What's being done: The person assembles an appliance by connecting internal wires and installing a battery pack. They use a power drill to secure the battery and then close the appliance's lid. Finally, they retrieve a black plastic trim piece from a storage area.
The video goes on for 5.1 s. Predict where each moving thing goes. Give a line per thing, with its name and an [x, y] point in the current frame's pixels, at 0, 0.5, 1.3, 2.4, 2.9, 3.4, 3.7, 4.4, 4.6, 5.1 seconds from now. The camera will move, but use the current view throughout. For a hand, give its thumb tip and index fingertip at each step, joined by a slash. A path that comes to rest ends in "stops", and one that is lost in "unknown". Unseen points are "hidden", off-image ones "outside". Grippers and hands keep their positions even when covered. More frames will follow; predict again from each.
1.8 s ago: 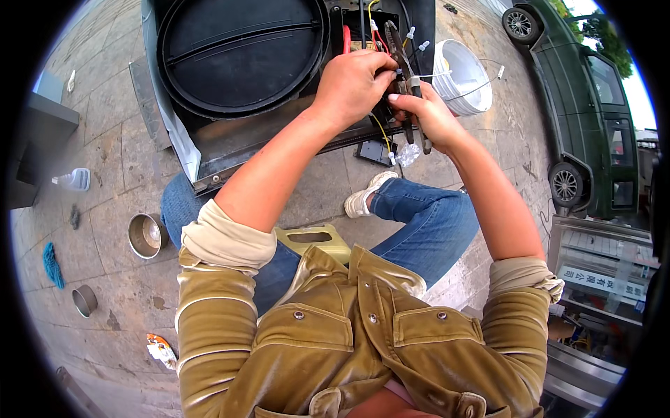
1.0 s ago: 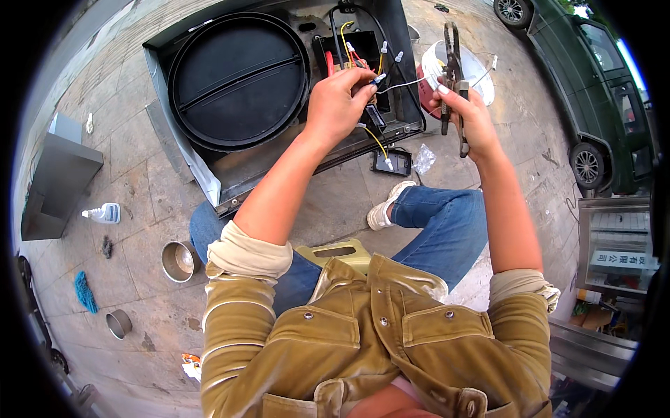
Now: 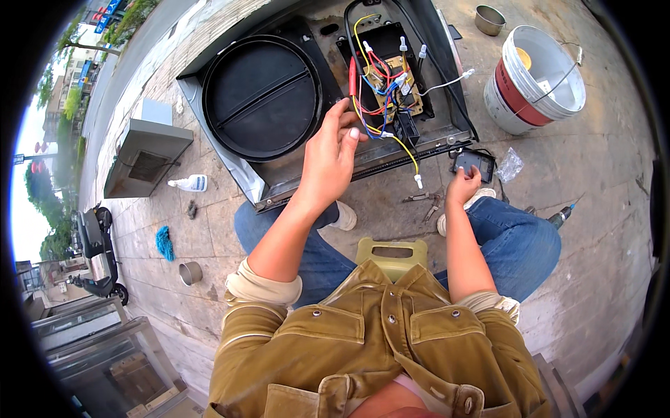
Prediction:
bundle of colored wires with white caps: [383, 90] [388, 72] [390, 56] [391, 63] [393, 61] [392, 74] [395, 78] [405, 74] [408, 77] [387, 77]
small black capacitor block: [406, 127] [424, 115] [454, 95] [463, 90] [467, 95] [436, 126] [428, 133] [423, 129] [416, 124] [418, 107]
left hand: [355, 131]/[348, 101] [353, 67]/[355, 49] [342, 63]/[344, 54] [357, 110]/[364, 102] [383, 135]/[380, 118] [376, 113]/[370, 70] [380, 92]/[395, 61] [410, 70]/[424, 45] [400, 90]/[410, 76] [360, 121]/[363, 100]
right hand: [460, 167]/[472, 167] [405, 152]/[410, 103] [458, 83]/[465, 58] [472, 72]/[472, 54] [477, 72]/[466, 57] [436, 108]/[436, 72] [426, 121]/[437, 75] [421, 121]/[432, 70] [410, 117]/[425, 65] [414, 106]/[425, 61]

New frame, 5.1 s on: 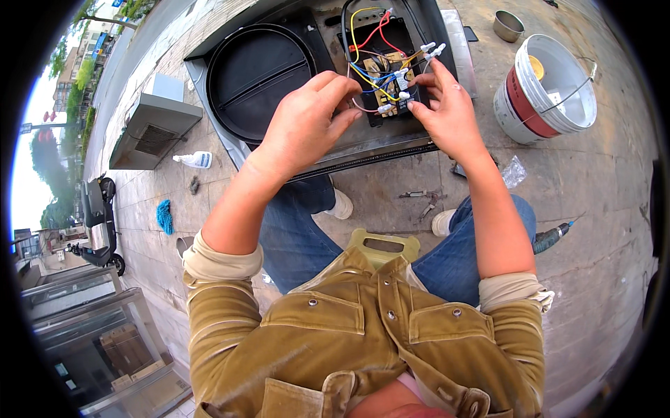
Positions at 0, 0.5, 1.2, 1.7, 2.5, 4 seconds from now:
bundle of colored wires with white caps: [385, 73] [393, 66] [402, 61] [395, 62] [375, 60] [394, 70]
left hand: [352, 114]/[356, 94] [381, 126]/[400, 85] [388, 27]/outside [401, 37]/[393, 26] [365, 38]/[380, 22] [383, 50]/[391, 29]
right hand: [411, 104]/[426, 60] [420, 90]/[425, 58] [417, 68]/[439, 39] [408, 67]/[432, 30] [390, 67]/[392, 41] [418, 53]/[433, 24]

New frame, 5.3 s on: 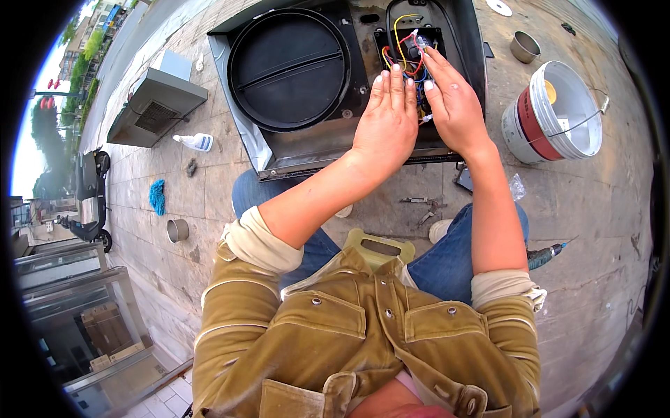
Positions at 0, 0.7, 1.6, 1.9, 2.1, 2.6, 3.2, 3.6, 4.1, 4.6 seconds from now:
black plastic cover with white labels: [488, 50] [488, 50] [488, 50] [488, 50] [488, 50] [488, 50] [488, 50] [488, 50] [477, 48] [501, 62]
bundle of colored wires with white caps: [409, 63] [401, 69] [400, 49] [398, 49] [407, 58] [413, 68] stops
left hand: [405, 113]/[407, 80] [374, 120]/[389, 108] [400, 111]/[407, 97] [393, 137]/[404, 124] [393, 168]/[403, 157] [460, 215]/[475, 213] [504, 80]/[497, 79] [499, 80]/[496, 73] [482, 64]/[469, 51] [493, 72]/[490, 69]
right hand: [425, 84]/[427, 56] [412, 85]/[417, 50] [411, 99]/[411, 63] [404, 96]/[406, 63] [423, 92]/[422, 56] [607, 157]/[616, 153] [588, 143]/[601, 139] [592, 136]/[600, 128] [593, 138]/[596, 131] [592, 136]/[594, 131]

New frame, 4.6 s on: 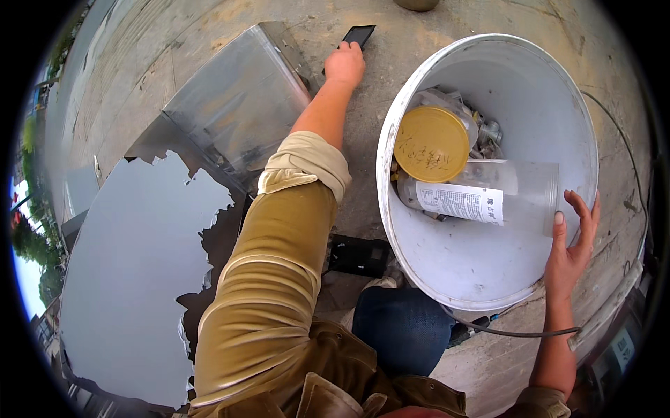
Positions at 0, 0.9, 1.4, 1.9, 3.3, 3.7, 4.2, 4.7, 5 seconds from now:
black plastic cover with white labels: [357, 39] [260, 26] outside outside outside outside outside [153, 395] [150, 393]
left hand: [354, 57]/[349, 53] [231, 37]/[228, 20] outside [232, 407]/[234, 403] [188, 417]/outside [183, 401]/[177, 393] [185, 399]/[152, 382] [159, 370]/[125, 350] [159, 368]/[126, 350]
right hand: [563, 214]/[573, 195] [549, 412]/[568, 404] outside outside outside/[241, 414] outside/[243, 417] outside/[205, 413] [186, 377]/[168, 386] [187, 374]/[170, 382]

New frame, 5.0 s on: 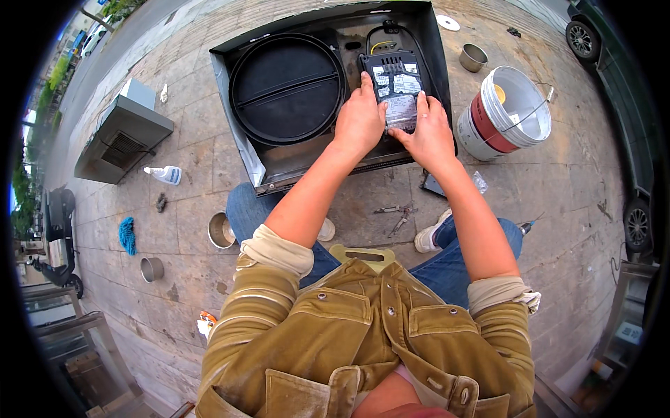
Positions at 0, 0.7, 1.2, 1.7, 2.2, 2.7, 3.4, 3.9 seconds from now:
left hand: [383, 105]/[362, 75] [368, 128]/[373, 98] [365, 139]/[374, 108] [357, 43]/[375, 36] [364, 52]/[374, 51] [366, 53]/[375, 52] [365, 53]/[376, 50] [372, 71]/[369, 57]
right hand: [395, 132]/[426, 94] [389, 130]/[428, 90] [387, 129]/[425, 90] [385, 130]/[424, 92] [384, 131]/[425, 95] [383, 132]/[424, 94] [381, 133]/[423, 94] [399, 126]/[420, 93]

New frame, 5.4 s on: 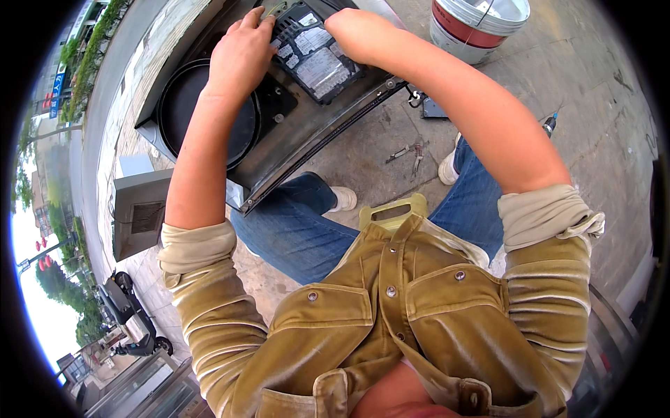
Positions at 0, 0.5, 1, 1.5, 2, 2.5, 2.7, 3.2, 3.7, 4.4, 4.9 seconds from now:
black plastic cover with white labels: [314, 54] [322, 49] [325, 56] [315, 54] [316, 50] [314, 71] [312, 61] [316, 62] [316, 62] hidden hidden
left hand: [278, 49]/[277, 18] [335, 76]/[326, 27] [331, 71]/[329, 28] [319, 80]/[318, 32] [325, 83]/[321, 32] [317, 95]/[319, 54] [307, 75]/[320, 46] [302, 91]/[298, 69] [285, 36]/[278, 48] outside outside
right hand: [351, 41]/[343, 40] [358, 41]/[353, 36] [482, 54]/[480, 41] [499, 39]/[499, 30] [435, 33]/[435, 19] [420, 42]/[420, 32] [436, 79]/[436, 67] [623, 193]/[621, 180] unknown

